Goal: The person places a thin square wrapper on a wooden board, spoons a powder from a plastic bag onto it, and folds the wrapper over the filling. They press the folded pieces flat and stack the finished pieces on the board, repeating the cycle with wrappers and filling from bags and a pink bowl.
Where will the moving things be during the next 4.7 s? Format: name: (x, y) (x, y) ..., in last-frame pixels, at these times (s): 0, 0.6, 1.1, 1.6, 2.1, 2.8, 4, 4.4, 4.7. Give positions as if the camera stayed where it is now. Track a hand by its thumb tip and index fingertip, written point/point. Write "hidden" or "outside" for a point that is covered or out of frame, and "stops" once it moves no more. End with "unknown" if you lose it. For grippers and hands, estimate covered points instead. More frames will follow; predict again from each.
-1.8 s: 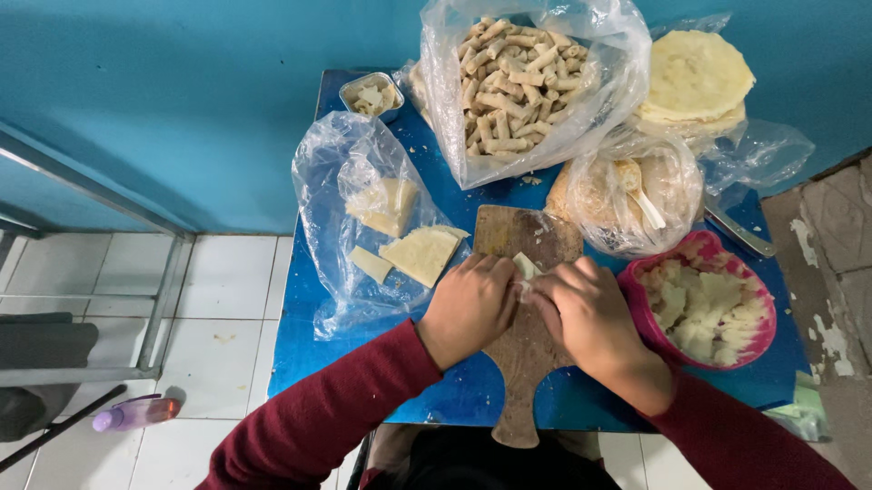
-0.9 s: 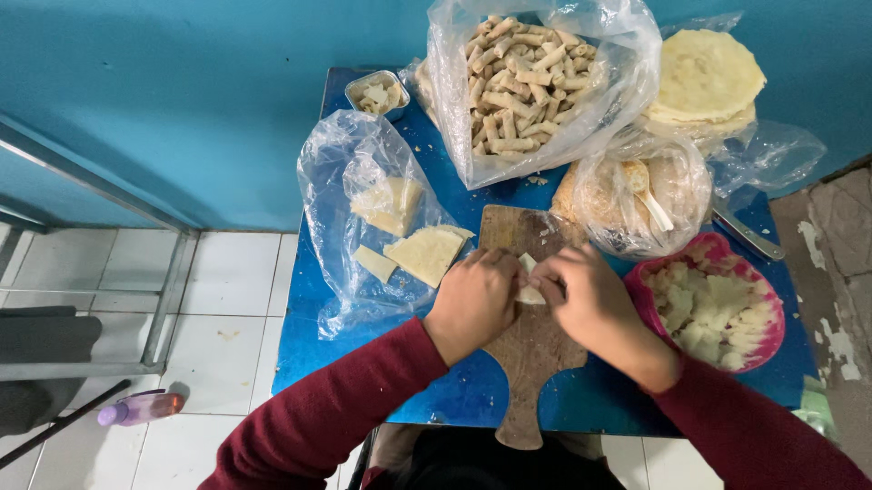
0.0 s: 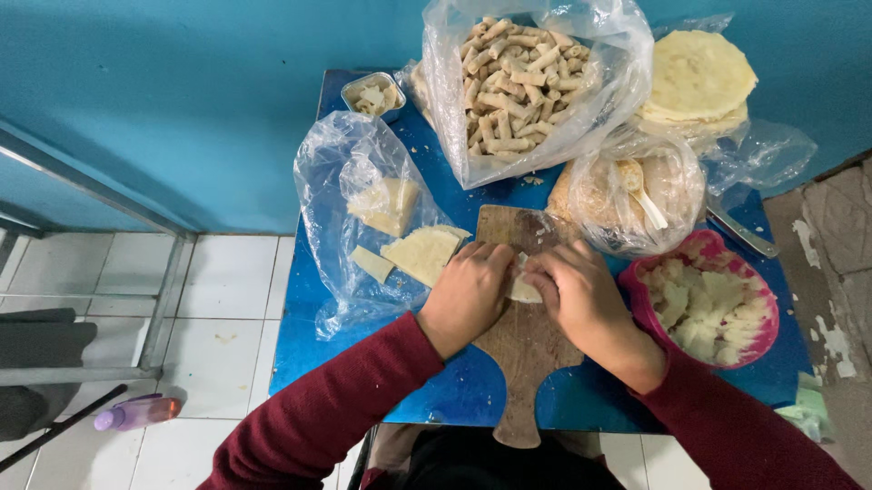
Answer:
white plastic spoon: (643, 199) (643, 199) (643, 199) (643, 199) (643, 199) (638, 193) (646, 169) (657, 175) (672, 185)
thin pastry wrapper with filling: (522, 264) (526, 254) (531, 228) (538, 144) (526, 250) (542, 242) hidden hidden hidden
left hand: (507, 277)/(508, 264) (504, 275)/(501, 257) (504, 280)/(498, 260) (502, 280)/(505, 263) (501, 270)/(505, 255) (528, 246)/(538, 232) (505, 272)/(505, 250) (514, 265)/(510, 253) (508, 277)/(505, 254)
right hand: (530, 275)/(533, 268) (536, 272)/(525, 255) (535, 233)/(543, 220) (583, 119)/(631, 58) (613, 267)/(634, 232) (645, 224)/(658, 213) (656, 173)/(660, 161) (689, 175)/(677, 168) (713, 195)/(700, 183)

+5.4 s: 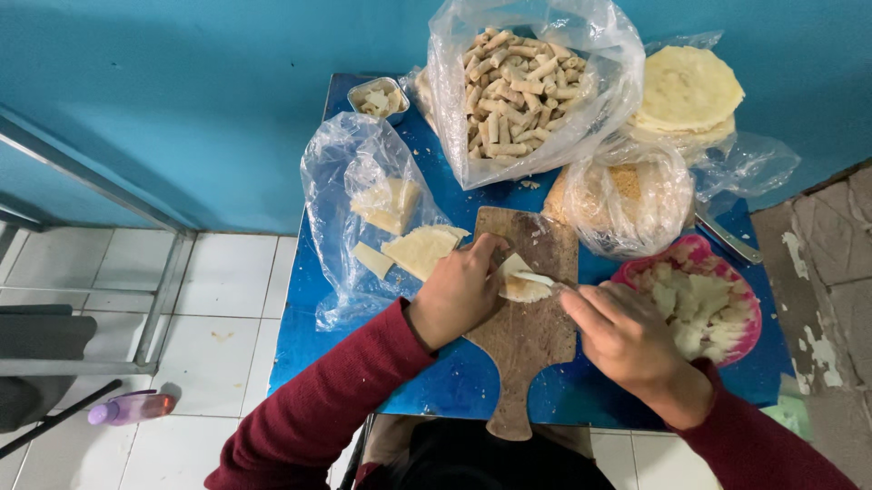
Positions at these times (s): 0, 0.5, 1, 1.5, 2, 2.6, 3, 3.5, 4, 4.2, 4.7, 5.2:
white plastic spoon: (537, 279) (658, 196) (640, 202) stops
thin pastry wrapper with filling: (519, 282) (519, 282) (520, 281) (520, 280) (516, 277) (518, 269) (513, 269) (522, 269) (524, 273) (523, 269) (520, 258) (517, 248)
left hand: (498, 272)/(500, 248) (499, 300)/(504, 248) (508, 281)/(505, 248) (507, 282)/(512, 267) (503, 293)/(514, 274) (509, 292)/(509, 275) (504, 280)/(507, 262) (505, 283)/(509, 265) (509, 277)/(506, 264) (509, 270)/(507, 261) (509, 265)/(509, 254) (499, 257)/(511, 236)
right hand: (587, 314)/(567, 289) (689, 219)/(682, 213) (539, 286)/(550, 275) (538, 284)/(539, 272) (527, 287)/(531, 277) (528, 295)/(532, 285) (525, 276)/(533, 271) (535, 282)/(529, 271) (525, 279)/(528, 271) (537, 271)/(529, 265) (531, 266)/(530, 259) (543, 266)/(526, 244)

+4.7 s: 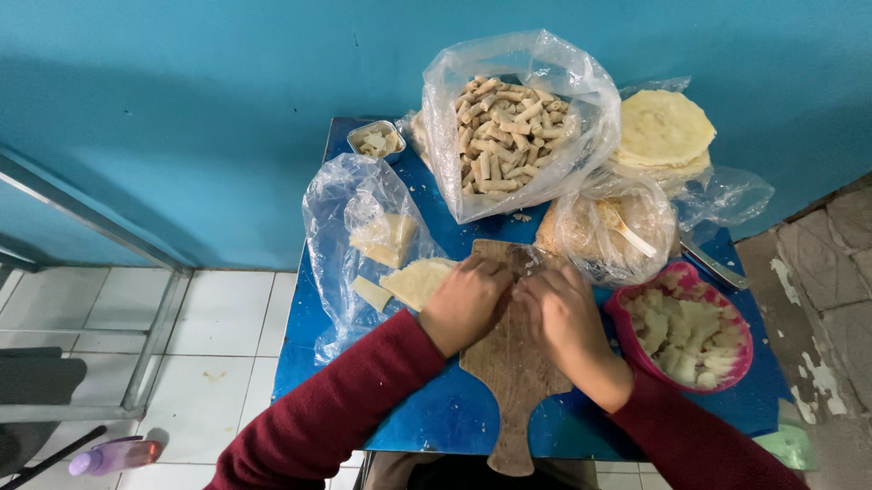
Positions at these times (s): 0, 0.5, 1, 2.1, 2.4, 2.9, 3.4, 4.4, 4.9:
small stack of cut wrappers: (416, 282) (416, 282) (416, 282) (435, 278) (431, 278) (420, 243) (493, 291) (483, 276) (468, 264)
thin wedge-shaped wrapper: hidden hidden hidden hidden hidden hidden hidden (549, 239) (494, 266)
left hand: (504, 295)/(504, 285) (495, 287)/(505, 267) (504, 290)/(512, 277) (422, 305)/(430, 282) (421, 289)/(420, 279) (422, 249)/(416, 247) (479, 262)/(501, 278) (475, 280)/(478, 265) (460, 277)/(465, 244)
right hand: (526, 296)/(525, 289) (538, 295)/(520, 275) (543, 285)/(542, 262) (523, 303)/(521, 283) (521, 305)/(517, 285) (528, 298)/(529, 283) (500, 316)/(506, 295) (572, 254)/(570, 252) (501, 301)/(505, 281)

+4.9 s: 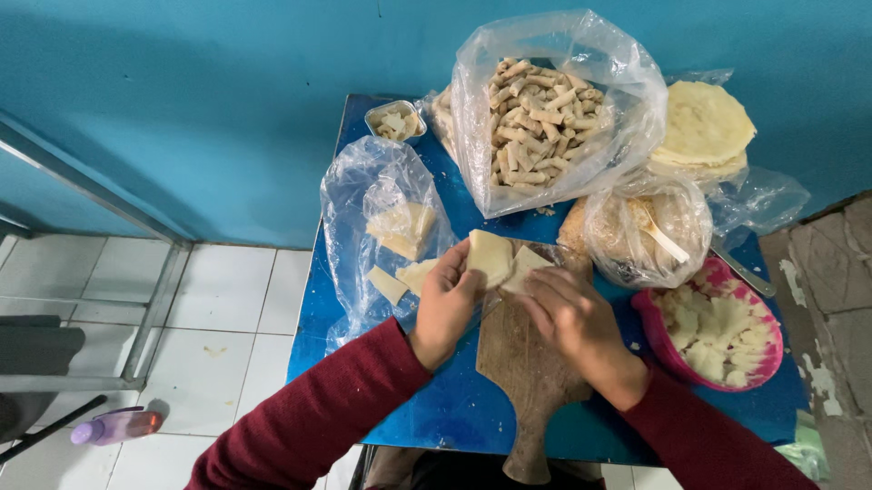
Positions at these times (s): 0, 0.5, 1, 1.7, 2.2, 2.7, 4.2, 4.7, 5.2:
small stack of cut wrappers: (489, 259) (518, 282) (484, 256) (513, 278) (513, 286) (491, 262) (518, 278) (525, 284) (488, 257)
thin wedge-shaped wrapper: (529, 269) (546, 259) stops
thin wedge-shaped wrapper: hidden hidden (571, 247) (542, 269) (542, 269) (542, 269) hidden hidden hidden
thin wedge-shaped wrapper: hidden hidden hidden hidden (551, 276) (534, 281) hidden hidden hidden
left hand: (479, 272)/(486, 237) (502, 302)/(515, 259) (480, 270)/(473, 238) (496, 279)/(498, 249) (504, 296)/(502, 252) (480, 279)/(476, 235) (491, 304)/(503, 247) (515, 312)/(513, 252) (484, 279)/(470, 231)
right hand: (523, 300)/(529, 279) (531, 308)/(535, 291) (568, 271)/(570, 266) (525, 311)/(535, 288) (568, 277)/(561, 276) (536, 307)/(538, 297) (532, 315)/(534, 290) (551, 297)/(547, 294) (546, 316)/(550, 310)

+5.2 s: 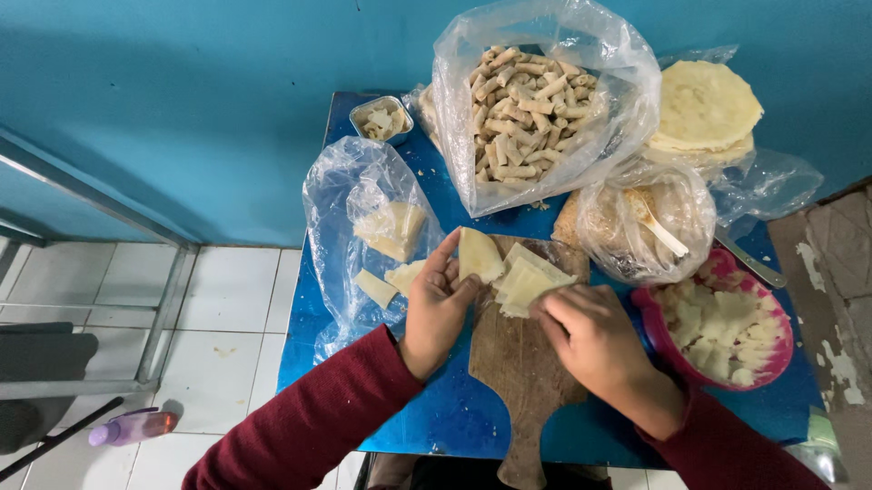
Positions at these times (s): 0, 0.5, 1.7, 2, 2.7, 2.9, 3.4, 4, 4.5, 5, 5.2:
small stack of cut wrappers: (478, 256) (513, 279) (484, 260) (491, 263) (510, 279) (523, 289) (489, 274) (493, 275) (508, 289) (524, 322) (509, 302)
thin wedge-shaped wrapper: hidden hidden (524, 304) (525, 310) (524, 325) (524, 325) (524, 325) hidden hidden hidden hidden
thin wedge-shaped wrapper: hidden hidden hidden hidden hidden hidden (576, 280) (532, 335) (538, 340) stops
thin wedge-shaped wrapper: hidden hidden hidden hidden hidden hidden hidden hidden hidden (560, 310) (577, 299)
left hand: (476, 278)/(461, 229) (499, 301)/(498, 250) (475, 278)/(467, 230) (480, 282)/(476, 235) (499, 299)/(500, 247) (509, 318)/(512, 258) (483, 287)/(474, 237) (489, 284)/(478, 237) (495, 295)/(494, 243) (514, 313)/(510, 256) (499, 294)/(489, 244)
right hand: (540, 316)/(543, 309) (529, 329)/(534, 302) (550, 321)/(550, 315) (543, 328)/(544, 318) (533, 318)/(545, 292) (531, 324)/(541, 300) (594, 294)/(598, 288) (531, 356)/(541, 342) (563, 327)/(576, 314) (579, 317)/(577, 305) (606, 322)/(610, 313)

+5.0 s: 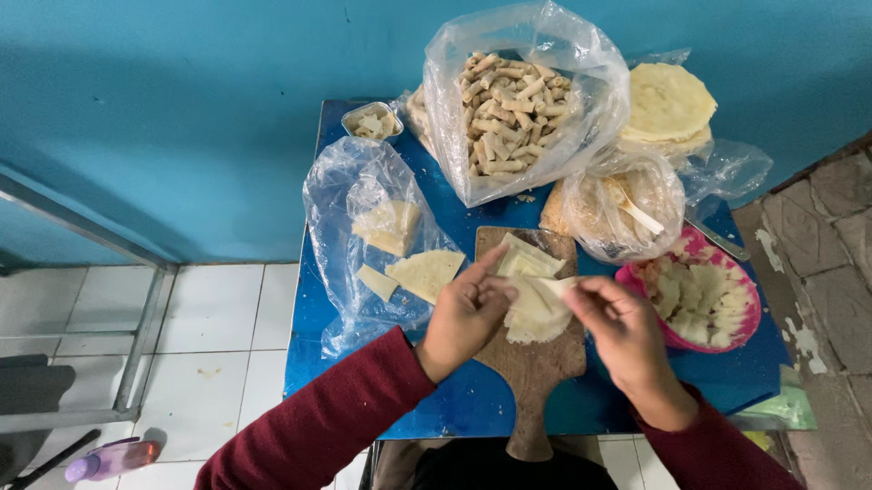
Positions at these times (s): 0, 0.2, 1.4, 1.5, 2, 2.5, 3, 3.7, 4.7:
small stack of cut wrappers: (526, 295) (511, 278) (554, 336) (553, 337) (558, 358) stops
thin wedge-shaped wrapper: (553, 291) (568, 280) hidden hidden hidden hidden hidden hidden hidden
small folded wrapper piece: (377, 282) (377, 282) (377, 282) (377, 282) (377, 282) (391, 280) (519, 361) (538, 344) hidden
left hand: (510, 297)/(503, 245) (495, 280)/(483, 235) (535, 332)/(531, 266) (535, 335)/(527, 267) (460, 343)/(469, 315) (397, 283)/(402, 277) (515, 364)/(509, 363) (417, 287)/(425, 281) (525, 366)/(525, 348)
right hand: (572, 296)/(569, 285) (597, 299)/(599, 291) (566, 329)/(568, 287) (564, 329)/(570, 287) (562, 327)/(586, 276) (565, 333)/(576, 292) (541, 359)/(546, 313) (572, 340)/(582, 306) (553, 367)/(554, 322)

